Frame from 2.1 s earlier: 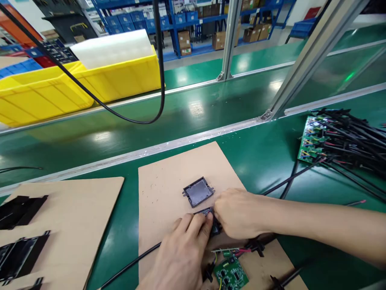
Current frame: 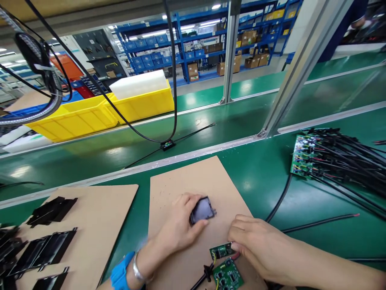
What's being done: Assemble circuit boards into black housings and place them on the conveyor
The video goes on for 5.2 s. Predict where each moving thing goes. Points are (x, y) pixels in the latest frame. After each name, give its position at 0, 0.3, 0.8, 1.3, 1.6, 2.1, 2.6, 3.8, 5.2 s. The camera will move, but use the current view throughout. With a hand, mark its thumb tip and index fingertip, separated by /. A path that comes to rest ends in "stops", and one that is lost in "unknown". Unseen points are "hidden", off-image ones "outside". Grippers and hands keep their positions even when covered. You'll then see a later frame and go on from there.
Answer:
black plastic housing: (202, 210) (200, 218) (189, 222) (198, 222) (196, 225) stops
green circuit board with cables: (222, 251) (205, 234) (191, 220) (200, 222) (198, 226) (197, 225) (197, 225) (199, 221) (196, 223)
left hand: (205, 221)/(204, 197) (208, 245)/(206, 238) (189, 228)/(187, 210) (192, 239)/(195, 215) (191, 241)/(194, 217) (190, 242)/(192, 216) (180, 229)/(187, 231) (192, 245)/(203, 232) (195, 257)/(203, 228)
right hand: (237, 244)/(240, 256) (219, 225)/(220, 231) (200, 231)/(196, 226) (208, 229)/(199, 221) (208, 228)/(204, 228) (205, 228)/(211, 232) (204, 225)/(212, 230) (209, 236)/(206, 215) (211, 227)/(212, 231)

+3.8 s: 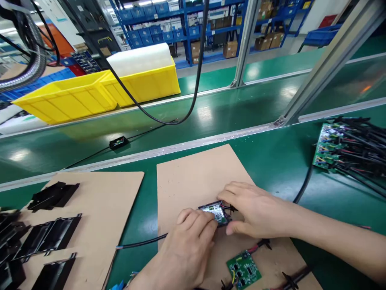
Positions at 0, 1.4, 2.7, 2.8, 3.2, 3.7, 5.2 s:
black plastic housing: (214, 215) (208, 214) (215, 219) (213, 217) (212, 218) (218, 220) (145, 128)
green circuit board with cables: (214, 214) (208, 212) (215, 217) (214, 215) (212, 216) (218, 218) (145, 128)
left hand: (209, 239)/(219, 225) (210, 250)/(217, 221) (205, 247)/(223, 226) (206, 246)/(222, 228) (210, 241)/(219, 236) (208, 249)/(222, 219) (147, 143)/(143, 134)
right hand: (225, 229)/(221, 207) (226, 220)/(227, 224) (232, 219)/(230, 222) (229, 220)/(227, 216) (222, 222)/(212, 210) (235, 214)/(231, 220) (219, 117)/(218, 112)

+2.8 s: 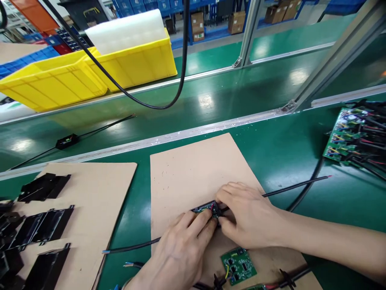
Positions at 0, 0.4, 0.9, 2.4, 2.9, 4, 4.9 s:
black plastic housing: (207, 214) (206, 214) (213, 216) (129, 112) stops
green circuit board with cables: (208, 212) (207, 212) (213, 215) (129, 112) stops
black plastic housing: hidden hidden hidden (26, 245) (55, 232) (112, 248) (226, 227)
black plastic housing: hidden hidden hidden (1, 253) (37, 237) (135, 212) (212, 202)
black plastic housing: hidden hidden hidden outside (4, 248) (155, 202) (212, 181)
left hand: (200, 240)/(217, 222) (204, 236)/(214, 231) (202, 243)/(218, 213) (135, 131)/(130, 120) (35, 229)/(25, 226) (168, 206)/(172, 188) (195, 192)/(209, 192)
right hand: (225, 214)/(223, 210) (218, 216)/(208, 204) (232, 209)/(228, 214) (220, 100)/(219, 95) (185, 176)/(172, 175) (252, 271)/(240, 262) (260, 275)/(249, 266)

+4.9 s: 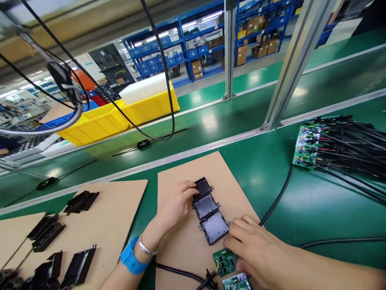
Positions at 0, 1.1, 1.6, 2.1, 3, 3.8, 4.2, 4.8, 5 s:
green circuit board with cables: (226, 261) (214, 230) (210, 231) (212, 231) (211, 232) (209, 230) (215, 227) stops
left hand: (189, 197)/(199, 198) (208, 244)/(205, 221) (204, 247)/(202, 220) (189, 237)/(201, 230) (190, 236)/(196, 231) (192, 233)/(198, 229) (208, 242)/(220, 234) (208, 247)/(214, 243) (210, 250)/(213, 244)
right hand: (241, 266)/(232, 258) (218, 225)/(210, 223) (217, 225)/(215, 228) (217, 221)/(217, 227) (216, 223)/(215, 228) (209, 234)/(212, 217) (238, 214)/(235, 219) (226, 222)/(229, 235) (223, 224)/(232, 234)

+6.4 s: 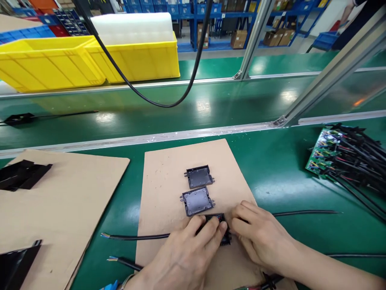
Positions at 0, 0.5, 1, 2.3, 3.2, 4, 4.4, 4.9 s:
green circuit board with cables: (217, 229) (217, 234) (211, 232) (227, 238) (193, 94) stops
green circuit board with cables: outside outside outside outside hidden (212, 258) (199, 219) (207, 222)
black plastic housing: (217, 230) (217, 235) (211, 233) (227, 240) (193, 94) stops
black plastic housing: (197, 201) (197, 201) (197, 201) (197, 201) (197, 201) (197, 201) (199, 218) (208, 224)
left hand: (206, 256)/(223, 225) (203, 251)/(223, 233) (207, 253)/(215, 241) (188, 246)/(204, 218) (176, 145)/(173, 133) (214, 268)/(214, 273) (203, 236)/(199, 214) (198, 244)/(197, 215)
right hand: (238, 224)/(236, 236) (235, 225)/(233, 233) (232, 232)/(224, 219) (252, 231)/(239, 225) (239, 122)/(228, 124) (240, 256)/(231, 254) (211, 225)/(211, 221) (212, 223)/(208, 223)

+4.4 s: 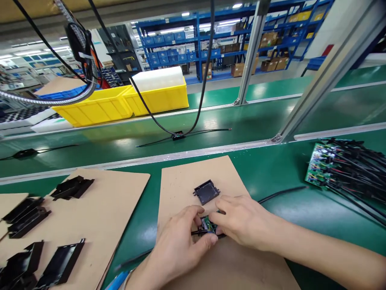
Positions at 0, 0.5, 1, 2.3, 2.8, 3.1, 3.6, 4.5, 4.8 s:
green circuit board with cables: (208, 226) (217, 233) (214, 235) (212, 245) (216, 239) (218, 239) (220, 243) (217, 237) (214, 234)
black plastic housing: (208, 226) (216, 233) (213, 234) (214, 245) (217, 239) (219, 239) (220, 242) (218, 238) (215, 235)
left hand: (211, 236)/(207, 218) (208, 249)/(207, 222) (202, 242)/(200, 230) (191, 246)/(201, 238) (201, 251)/(210, 241) (209, 254)/(225, 243) (210, 252)/(221, 246) (212, 254)/(225, 233) (212, 254)/(226, 229)
right hand: (217, 227)/(217, 225) (220, 230)/(216, 230) (221, 228)/(219, 231) (207, 242)/(206, 226) (225, 236)/(226, 226) (249, 233)/(246, 237) (242, 237)/(238, 248) (239, 232)/(238, 240) (237, 232)/(239, 244)

